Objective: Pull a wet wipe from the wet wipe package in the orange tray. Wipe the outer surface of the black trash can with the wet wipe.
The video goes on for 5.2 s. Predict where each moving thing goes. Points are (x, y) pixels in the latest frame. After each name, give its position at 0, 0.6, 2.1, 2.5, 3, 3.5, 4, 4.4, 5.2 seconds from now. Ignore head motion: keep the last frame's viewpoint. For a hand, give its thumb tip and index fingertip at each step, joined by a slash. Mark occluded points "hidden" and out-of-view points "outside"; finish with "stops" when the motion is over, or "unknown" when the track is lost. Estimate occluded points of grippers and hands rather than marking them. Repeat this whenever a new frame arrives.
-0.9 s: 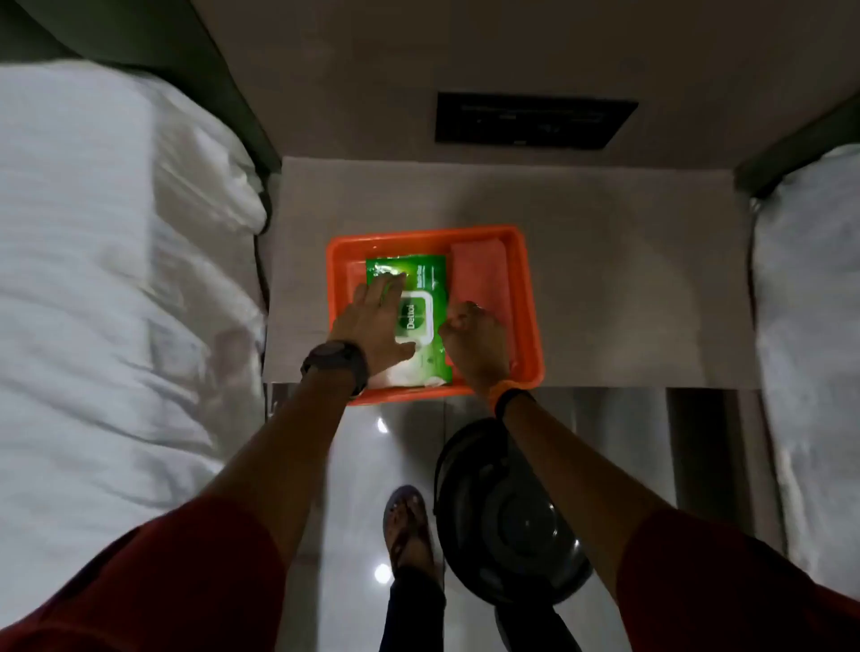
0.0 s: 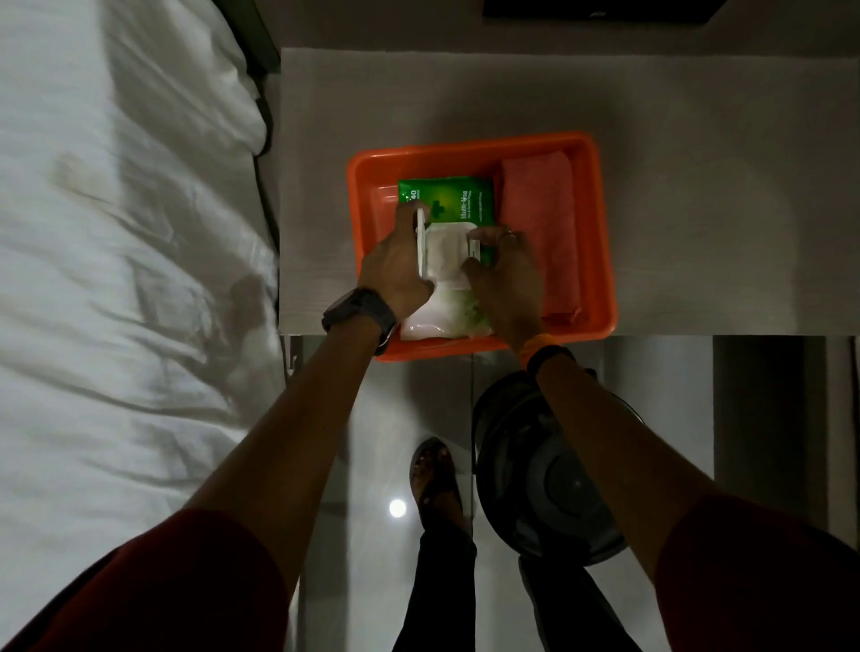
green wet wipe package: (447, 258) (452, 256) (424, 252) (424, 252) (424, 252) (424, 252) (424, 252) (424, 252) hidden
white wet wipe: hidden (481, 225) (693, 459) (697, 465) (583, 465) (582, 464) (593, 443) (607, 468) (609, 441)
black trash can: (558, 468) (558, 468) (558, 468) (546, 478) (522, 484) (532, 495) (534, 467) (539, 463) (544, 485)
left hand: (429, 283)/(420, 213) (429, 299)/(444, 223) (668, 438)/(675, 412) (640, 532)/(637, 486) (553, 549)/(561, 508) (562, 532)/(558, 480) (576, 441)/(581, 424) (612, 458)/(585, 467) (623, 496)/(600, 500)
right hand: (461, 265)/(474, 239) (519, 238)/(520, 240) (726, 469)/(706, 472) (710, 478)/(693, 477) (582, 479)/(575, 447) (582, 485)/(573, 454) (599, 466)/(595, 434) (609, 497)/(603, 460) (613, 458)/(609, 434)

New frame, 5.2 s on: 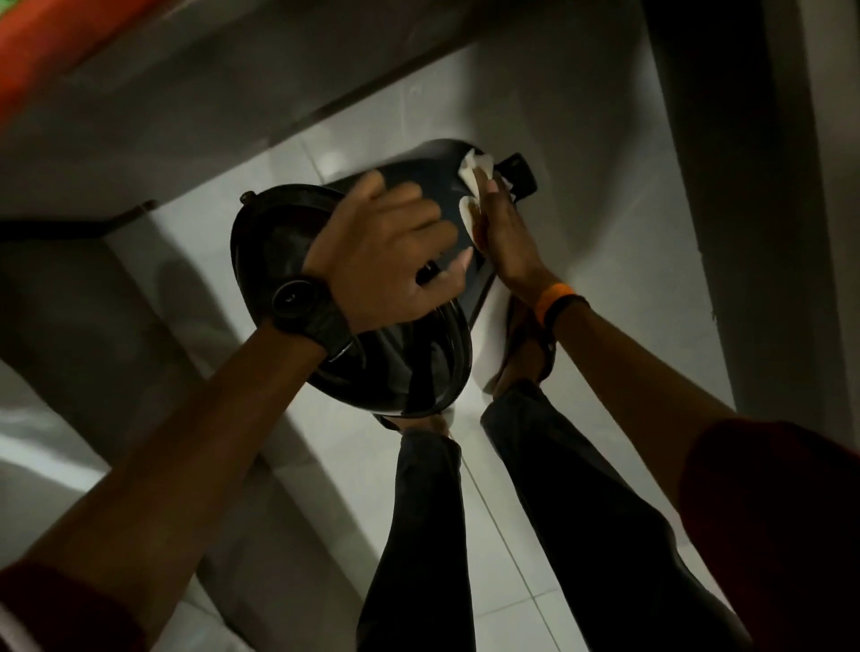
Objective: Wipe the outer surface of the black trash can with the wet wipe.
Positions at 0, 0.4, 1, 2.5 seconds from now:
white wet wipe: (474, 185) (508, 223) (493, 210) hidden
black trash can: (370, 280) (411, 308) (396, 320) (431, 227)
left hand: (456, 236)/(421, 257) (372, 197)/(349, 238) (466, 332)/(436, 329) (491, 317)/(495, 223)
right hand: (481, 205)/(477, 178) (518, 249)/(515, 226) (494, 215)/(502, 203) (566, 253)/(542, 258)

